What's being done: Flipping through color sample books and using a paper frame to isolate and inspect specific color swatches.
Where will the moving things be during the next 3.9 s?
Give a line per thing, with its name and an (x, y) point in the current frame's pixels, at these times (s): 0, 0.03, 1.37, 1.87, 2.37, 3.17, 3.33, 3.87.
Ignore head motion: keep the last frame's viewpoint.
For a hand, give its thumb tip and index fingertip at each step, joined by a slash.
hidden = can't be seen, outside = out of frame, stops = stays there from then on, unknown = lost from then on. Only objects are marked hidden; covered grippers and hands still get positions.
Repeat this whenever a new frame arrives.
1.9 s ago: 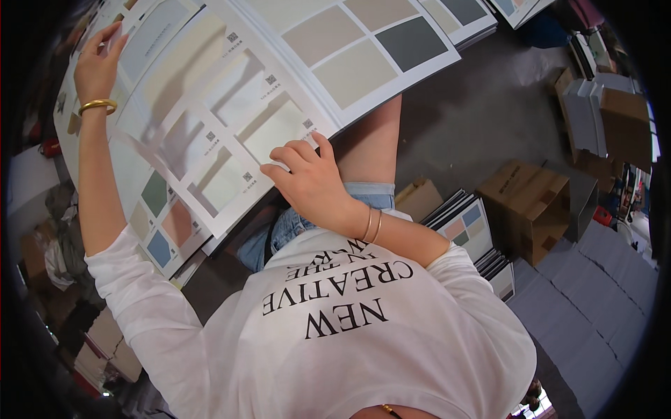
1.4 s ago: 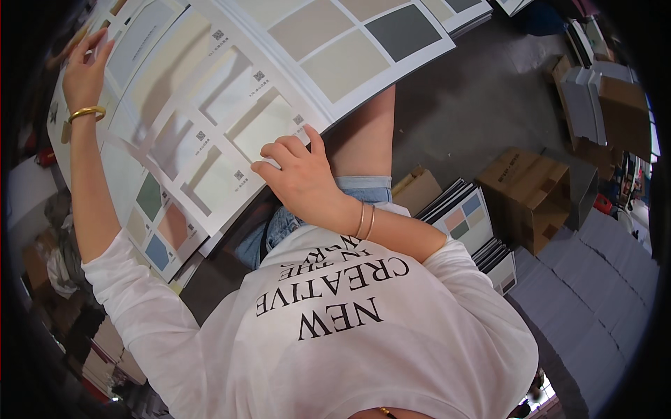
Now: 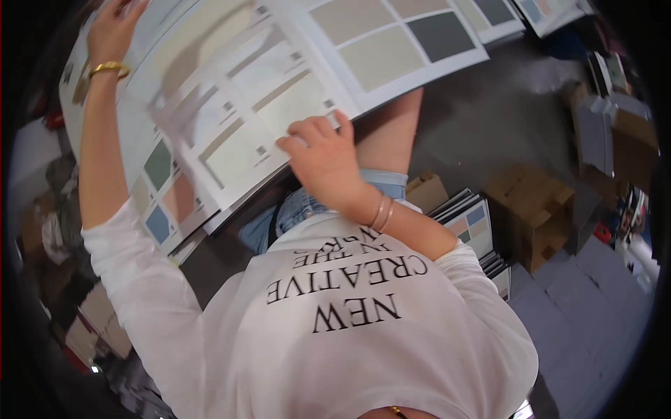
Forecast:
white paper frame with cut-out windows: (215, 82) (214, 76) (216, 72) (221, 75) (211, 62) (217, 65) stops
left hand: (139, 3)/outside (139, 2)/outside (131, 3)/outside outside unknown

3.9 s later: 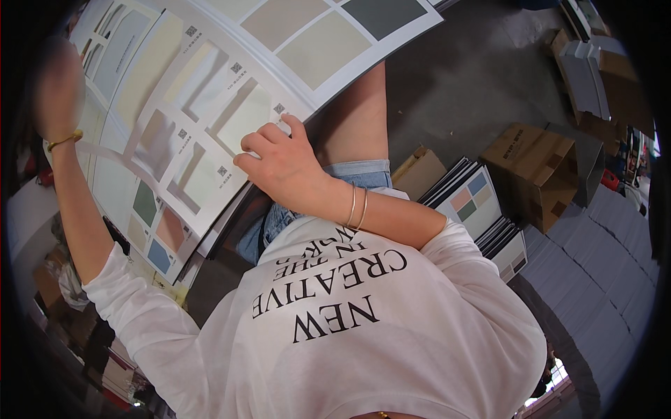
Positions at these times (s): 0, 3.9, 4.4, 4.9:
white paper frame with cut-out windows: (170, 101) (186, 101) (186, 97) (172, 110)
right hand: (259, 167)/(244, 162) (255, 220)/(221, 211) (258, 219)/(222, 212) (255, 224)/(220, 217)

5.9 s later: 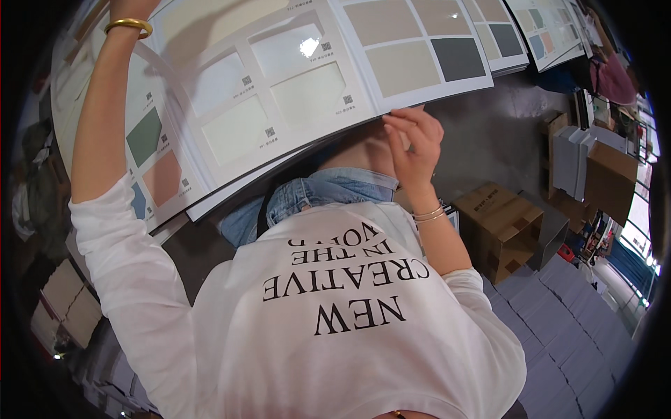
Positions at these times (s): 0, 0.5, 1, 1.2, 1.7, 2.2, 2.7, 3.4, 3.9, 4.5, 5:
white paper frame with cut-out windows: (244, 42) (241, 47) (243, 45) (245, 41) (243, 35) (243, 40) (250, 47) (249, 57) (245, 49) (248, 45) (248, 45)
left hand: outside outside outside outside outside outside outside (148, 61)/(143, 43) (154, 58)/(149, 39) (159, 52)/(153, 35) (155, 49)/(150, 34)
right hand: (386, 127)/(386, 121) (377, 118)/(379, 113) (376, 119)/(377, 113) (367, 131)/(367, 100) (336, 102)/(346, 52) (318, 66)/(325, 16) unknown

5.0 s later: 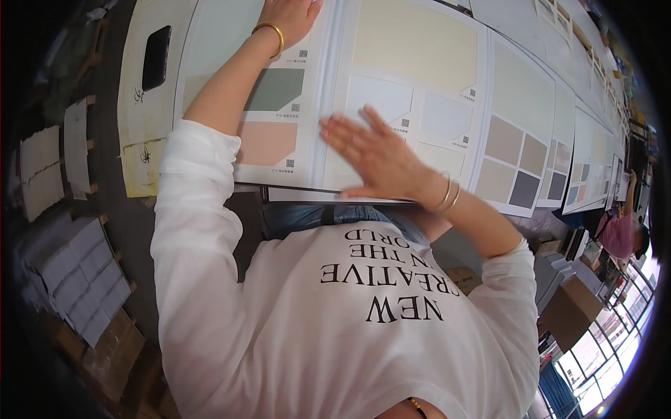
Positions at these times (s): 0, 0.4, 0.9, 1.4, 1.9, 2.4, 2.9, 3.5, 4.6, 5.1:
left hand: (318, 5)/outside (317, 4)/outside (320, 3)/outside (313, 138)/(328, 104) (399, 223)/(431, 195) (411, 211)/(437, 181) (323, 153)/(338, 112) unknown
right hand: (340, 195)/(327, 130) (349, 215)/(328, 172) (346, 251)/(332, 234) outside/(494, 398) (492, 413)/(511, 396) (509, 416)/(506, 400) (394, 176)/(400, 134) (373, 193)/(386, 143) (394, 160)/(420, 119) (329, 172)/(349, 126)

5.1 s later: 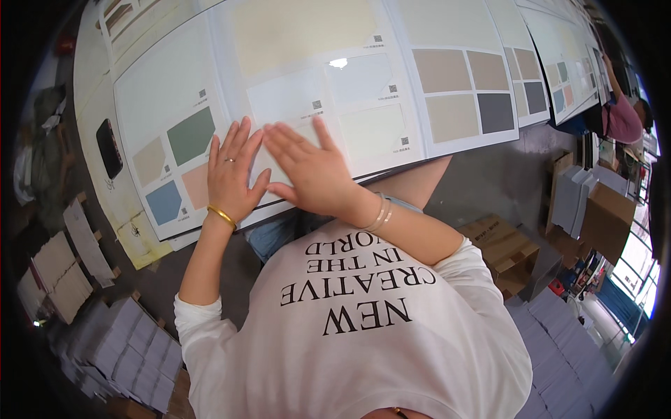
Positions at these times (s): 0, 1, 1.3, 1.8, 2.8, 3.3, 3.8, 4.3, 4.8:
right hand: (274, 185)/(271, 134) (366, 117)/(391, 74) (356, 83)/(392, 40) (268, 120)/(270, 79) (296, 162)/(293, 119) (326, 219)/(313, 179) (343, 207)/(344, 155) (357, 74)/(372, 32) (257, 34)/outside

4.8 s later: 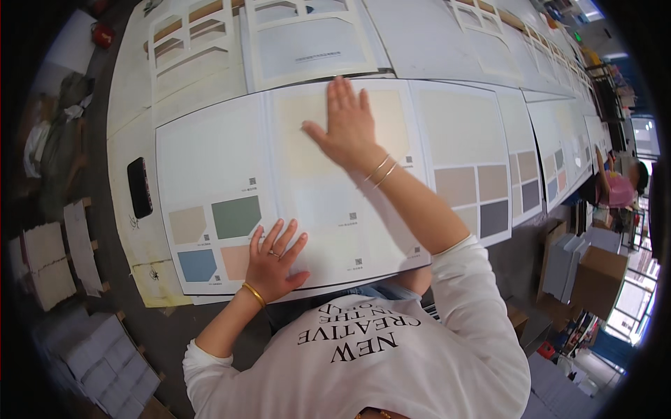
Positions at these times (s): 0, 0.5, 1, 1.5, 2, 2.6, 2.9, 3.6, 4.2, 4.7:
white paper frame with cut-out windows: (351, 170) (351, 170) (351, 170) (351, 170) (370, 175) (449, 196) (551, 163) (581, 154) stops
tri-fold color sample book: (348, 170) (348, 170) (348, 170) (346, 167) (366, 172) (453, 201) (552, 174) (570, 161) (577, 151) (577, 151)
left hand: (306, 272)/(304, 236) (308, 264)/(298, 226) (295, 253)/(290, 216) (159, 235)/(146, 230) (152, 236)/(160, 231) (185, 216)/(199, 191) (415, 171)/(419, 163) (318, 241)/(329, 220) (319, 261)/(327, 240) (266, 218)/(270, 198)
right hand: (305, 124)/(335, 81) (270, 130)/(274, 89) (315, 313)/(296, 280) (443, 248)/(428, 259) (448, 234)/(438, 244) (488, 257)/(495, 249) (592, 225)/(597, 231) (498, 187)/(509, 180) (477, 174)/(486, 159) (425, 220)/(427, 202)

